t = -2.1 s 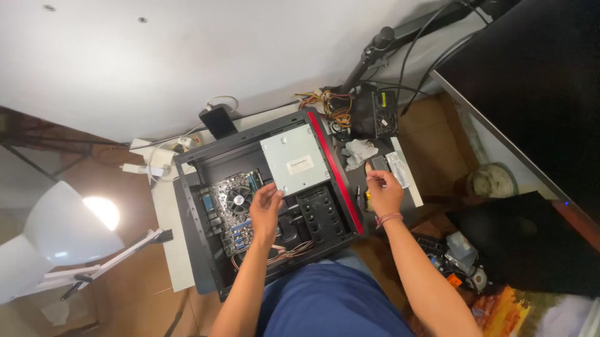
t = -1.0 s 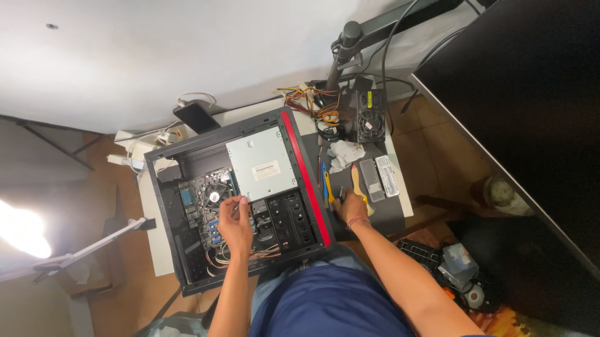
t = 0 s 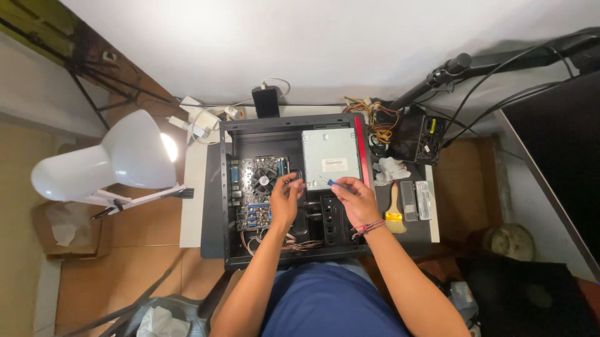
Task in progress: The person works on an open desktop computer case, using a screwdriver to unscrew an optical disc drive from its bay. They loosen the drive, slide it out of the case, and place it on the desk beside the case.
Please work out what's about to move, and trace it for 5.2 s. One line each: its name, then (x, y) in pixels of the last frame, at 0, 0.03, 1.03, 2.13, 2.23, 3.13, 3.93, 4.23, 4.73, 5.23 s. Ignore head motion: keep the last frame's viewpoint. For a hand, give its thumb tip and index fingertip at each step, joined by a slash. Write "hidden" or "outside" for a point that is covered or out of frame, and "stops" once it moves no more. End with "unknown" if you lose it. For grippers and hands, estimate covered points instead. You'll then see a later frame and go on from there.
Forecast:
blue-handled screwdriver: (337, 185) (337, 185) (325, 178) (316, 181) (314, 184) (307, 182) stops
left hand: (298, 183)/(296, 175) (297, 184)/(295, 175) (310, 191)/(306, 178) stops
right hand: (337, 189)/(339, 180) (335, 189)/(337, 180) (320, 179)/(322, 175) (309, 184)/(313, 179) (306, 185)/(312, 181) (307, 186)/(311, 178) (310, 184)/(311, 175) (307, 186)/(319, 183) (314, 183)/(313, 179) (313, 185)/(311, 171)

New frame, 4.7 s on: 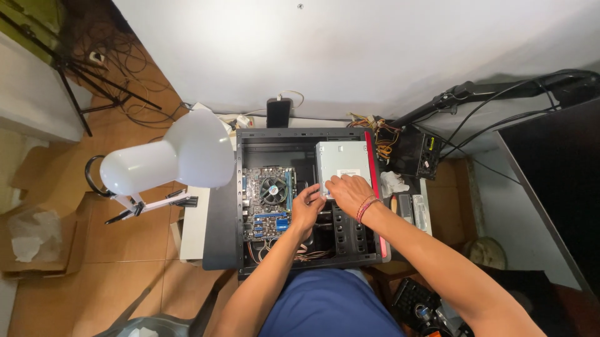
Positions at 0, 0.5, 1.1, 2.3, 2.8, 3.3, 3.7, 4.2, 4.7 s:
blue-handled screwdriver: (328, 192) (329, 192) (330, 193) (327, 194) (324, 193) (327, 193) (329, 193) (328, 192) (345, 191)
right hand: (335, 192)/(334, 188) (335, 194)/(333, 181) (332, 197)/(336, 184) (329, 199)/(333, 185) (323, 195)/(335, 193) (325, 196)/(332, 193) (336, 196)/(334, 187) (328, 197)/(336, 197) (342, 190)/(350, 197)

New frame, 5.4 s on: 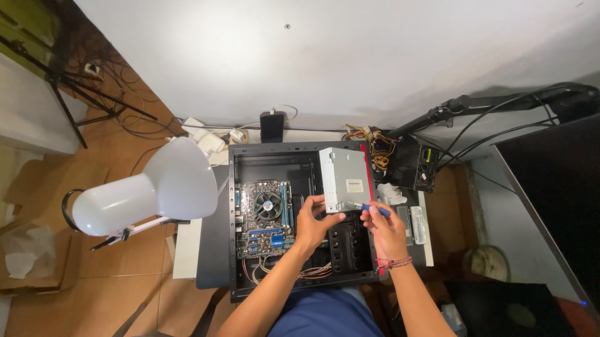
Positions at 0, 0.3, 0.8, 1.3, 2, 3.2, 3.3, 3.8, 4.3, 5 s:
blue-handled screwdriver: (372, 208) (366, 208) (361, 212) (366, 209) (365, 209) (353, 212) (354, 211) (382, 221) (390, 242) (415, 243)
left hand: (343, 216)/(327, 199) (342, 218)/(325, 202) (341, 221)/(325, 195) (345, 221)/(327, 194) (343, 220)/(327, 192) (342, 218)/(325, 194) (342, 218)/(325, 195) (328, 211)/(319, 196) (326, 217)/(319, 199) (335, 214)/(310, 199)
right hand: (373, 210)/(368, 203) (364, 208)/(361, 205) (355, 215)/(354, 210) (362, 213)/(358, 207) (362, 213)/(358, 207) (352, 212)/(361, 214) (354, 211)/(360, 213) (384, 220)/(379, 214) (391, 237)/(391, 231) (406, 238)/(410, 240)

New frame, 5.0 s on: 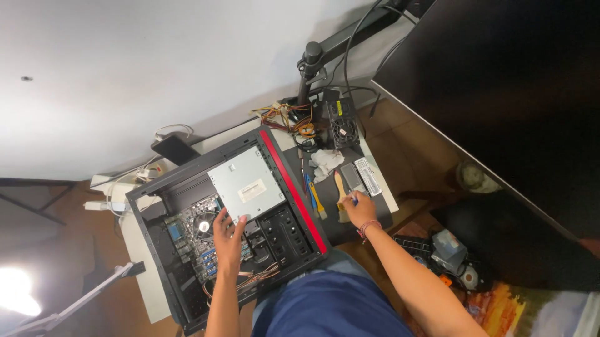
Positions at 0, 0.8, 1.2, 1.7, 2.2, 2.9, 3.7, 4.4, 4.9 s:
blue-handled screwdriver: (354, 199) (357, 180) (355, 184) (346, 189) (320, 201) (295, 214) (301, 204) (285, 193) (287, 189)
left hand: (245, 218)/(225, 210) (248, 221)/(229, 218) (244, 225)/(225, 221) (246, 219)/(227, 216) (225, 203)/(200, 199) (236, 174)/(220, 154) (238, 175)/(196, 166) (233, 174)/(192, 167) (247, 187)/(247, 172)
right hand: (343, 198)/(349, 197) (361, 185)/(358, 179) (364, 181)/(361, 178) (338, 187)/(340, 179) (310, 202)/(308, 198) (284, 214)/(283, 209) (286, 203)/(289, 198) (274, 195)/(278, 189) (274, 195)/(282, 192)

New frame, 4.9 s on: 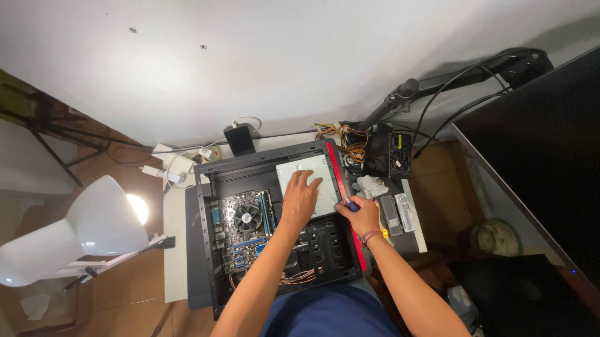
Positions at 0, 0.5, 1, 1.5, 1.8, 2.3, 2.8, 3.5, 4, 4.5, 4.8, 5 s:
left hand: (316, 192)/(321, 178) (325, 220)/(334, 200) stops
right hand: (336, 207)/(342, 206) (354, 207)/(352, 198) (352, 201)/(354, 195) (350, 202)/(349, 195) (349, 202)/(349, 195) (344, 205)/(345, 198) (335, 199)/(347, 199) (345, 206)/(349, 200) (340, 205)/(352, 207) (346, 208)/(347, 200) (343, 207)/(348, 203) (341, 207)/(350, 206)

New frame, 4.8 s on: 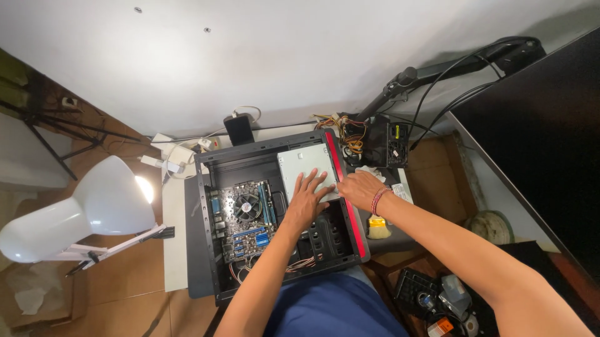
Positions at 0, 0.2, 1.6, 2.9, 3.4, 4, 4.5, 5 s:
blue-handled screwdriver: (340, 191) (341, 191) (342, 192) (342, 194) (343, 192) (366, 222) (361, 220) (349, 193)
left hand: (327, 205)/(334, 185) (328, 205)/(335, 186) (327, 206)/(335, 187) (329, 206)/(336, 188) (329, 206)/(335, 187) (327, 205)/(340, 193) (311, 190)/(295, 168) (294, 185)/(282, 168)
right hand: (342, 194)/(347, 190) (340, 194)/(349, 193) (341, 192)/(354, 194) (341, 196)/(350, 194) (341, 191)/(354, 193) (370, 216)/(361, 220) (362, 217)/(360, 214) (339, 194)/(340, 180)

